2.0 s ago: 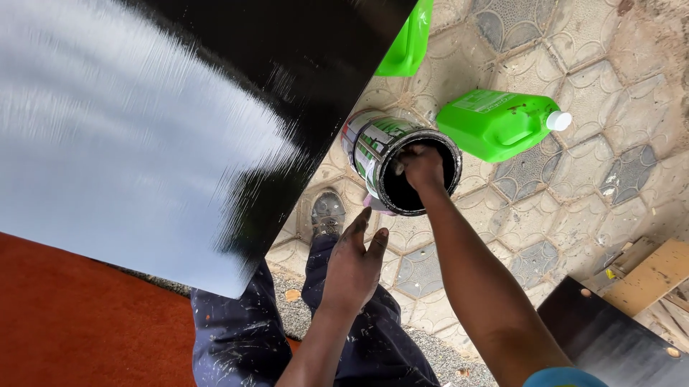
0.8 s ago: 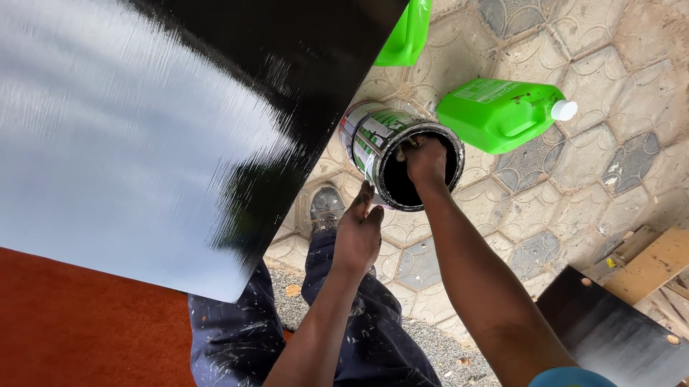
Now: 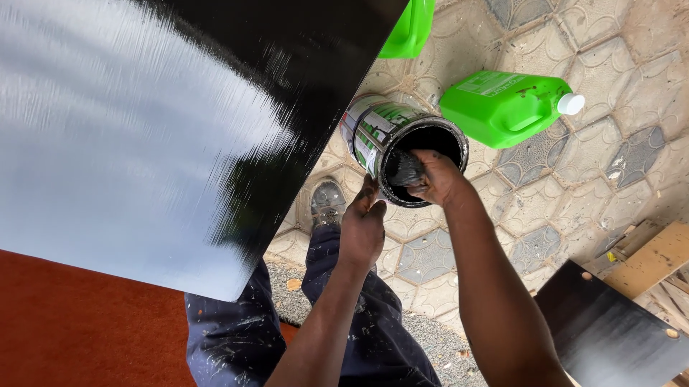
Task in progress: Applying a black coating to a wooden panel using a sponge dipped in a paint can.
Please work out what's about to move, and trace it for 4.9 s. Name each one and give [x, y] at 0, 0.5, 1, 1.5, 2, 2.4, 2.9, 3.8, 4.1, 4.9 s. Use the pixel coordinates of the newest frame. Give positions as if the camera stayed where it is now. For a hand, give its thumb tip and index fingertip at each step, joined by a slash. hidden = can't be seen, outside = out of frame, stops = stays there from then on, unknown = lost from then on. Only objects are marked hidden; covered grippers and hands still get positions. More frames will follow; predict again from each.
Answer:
paint-soaked sponge: [405, 170] [429, 173] outside outside outside hidden outside outside outside outside
left hand: [380, 201]/[377, 177] [384, 211]/[389, 189] outside outside outside unknown
right hand: [405, 159]/[412, 165] [425, 147]/[426, 161] outside outside outside unknown

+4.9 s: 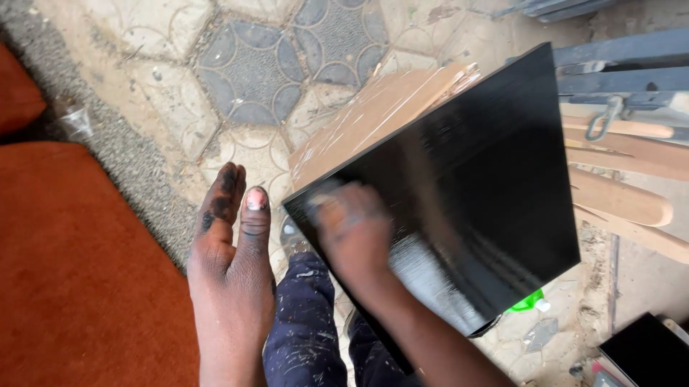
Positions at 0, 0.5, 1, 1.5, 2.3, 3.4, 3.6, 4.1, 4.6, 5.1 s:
paint-soaked sponge: [326, 204] [596, 36] [377, 136] [334, 314] outside outside [622, 376] [557, 234] [536, 150] outside
left hand: [254, 193]/[231, 167] [260, 195]/[241, 174] [165, 273]/[157, 248] [248, 385]/[244, 355] outside outside outside [673, 360]/[604, 317] [602, 290]/[548, 257] [523, 277]/[482, 248]
right hand: [328, 208]/[329, 202] [600, 25]/[612, 16] [373, 130]/[385, 124] [334, 309]/[337, 293] outside outside [633, 376]/[633, 366] [561, 223]/[561, 233] [532, 133]/[543, 145] outside

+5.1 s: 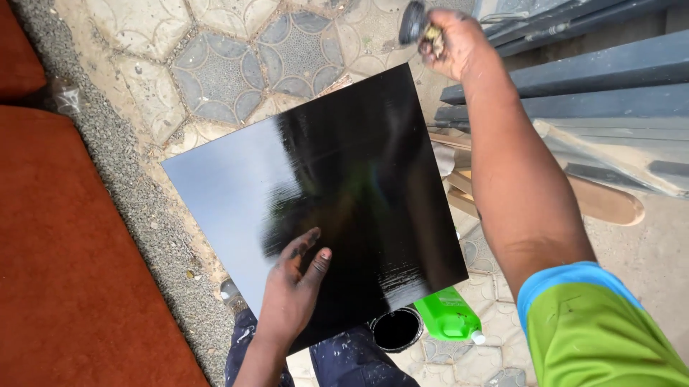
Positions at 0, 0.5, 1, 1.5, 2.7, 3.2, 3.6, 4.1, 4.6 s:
paint-soaked sponge: [417, 25] [478, 155] [490, 178] [482, 168] [484, 160] [463, 162] [459, 136] [421, 102] [452, 210]
left hand: [327, 251]/[318, 230] [192, 250]/[196, 254] [192, 265]/[228, 265] [189, 256]/[232, 259] [174, 258]/[223, 255] [290, 237]/[273, 231] [425, 245]/[402, 224] [453, 240]/[434, 220] [472, 242]/[453, 224]
right hand: [427, 20]/[426, 27] [492, 165]/[492, 159] [477, 179]/[478, 186] [460, 163]/[453, 172] [462, 155]/[451, 166] [456, 179]/[464, 166] [465, 137]/[464, 127] [422, 95]/[419, 92] [461, 207]/[446, 189]

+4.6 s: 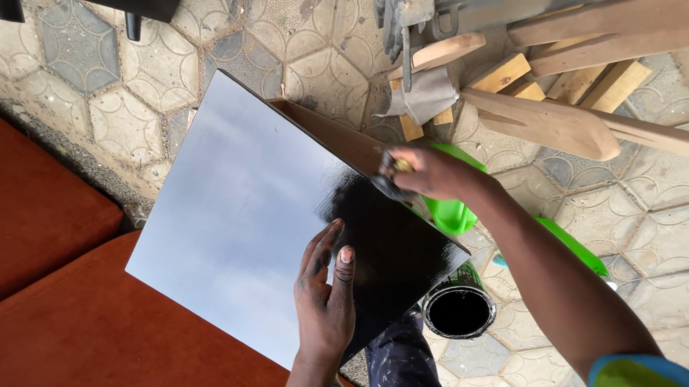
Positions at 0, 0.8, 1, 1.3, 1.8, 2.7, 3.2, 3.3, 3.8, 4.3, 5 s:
paint-soaked sponge: [392, 181] [438, 139] [424, 117] [382, 114] [394, 122] outside outside outside outside outside outside
glossy black wooden panel: [285, 231] [285, 231] [285, 231] [290, 226] [294, 235] [356, 299] outside outside outside outside outside
left hand: [347, 249]/[344, 223] [161, 315]/[172, 306] [161, 336]/[189, 328] [195, 328]/[234, 313] [165, 346]/[215, 322] [148, 383]/[169, 357] outside outside outside outside outside
right hand: [388, 177]/[383, 154] [422, 163]/[428, 142] [390, 124]/[413, 140] [352, 124]/[366, 147] [365, 131]/[379, 151] outside outside outside outside outside outside

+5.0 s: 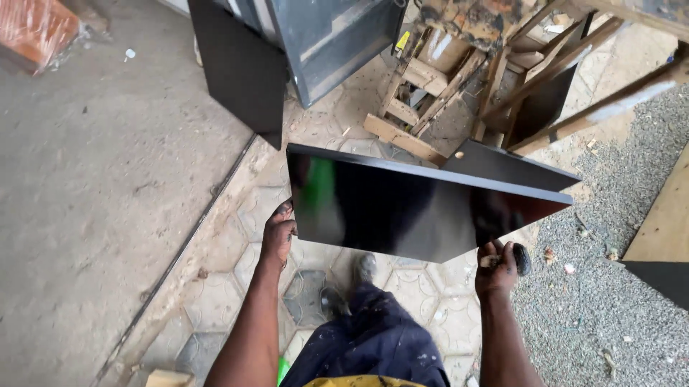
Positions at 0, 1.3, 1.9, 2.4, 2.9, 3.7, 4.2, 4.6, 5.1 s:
paint-soaked sponge: [519, 259] [430, 186] [431, 182] [426, 179] [426, 176] [431, 177] [445, 175] [462, 210] [449, 264]
glossy black wooden panel: [409, 204] [376, 141] [380, 133] [376, 133] [377, 131] [379, 126] stops
left hand: [297, 233]/[300, 198] [317, 142]/[318, 131] [325, 127]/[328, 119] [323, 125]/[324, 117] [327, 124]/[327, 117] [328, 107]/[328, 104] [392, 141]/[393, 142] [425, 182]/[421, 187] [464, 198]/[462, 198]
right hand: [512, 242]/[493, 232] [431, 172]/[425, 173] [431, 173]/[423, 172] [427, 167]/[420, 169] [425, 165]/[420, 167] [428, 168]/[425, 173] [437, 169]/[431, 172] [464, 197]/[451, 199] [444, 247]/[446, 244]

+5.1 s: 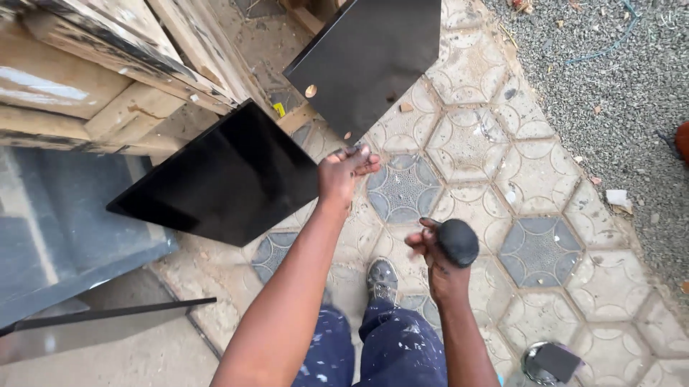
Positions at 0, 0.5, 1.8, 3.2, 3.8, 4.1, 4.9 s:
paint-soaked sponge: [456, 242] [443, 90] outside outside outside outside outside
black wooden panel with hinge holes: [368, 62] [368, 62] [515, 136] hidden hidden outside outside
left hand: [367, 149]/[367, 149] [316, 33]/[340, 73] [505, 167]/[509, 173] unknown
right hand: [425, 232]/[423, 220] [412, 75]/[394, 82] outside unknown

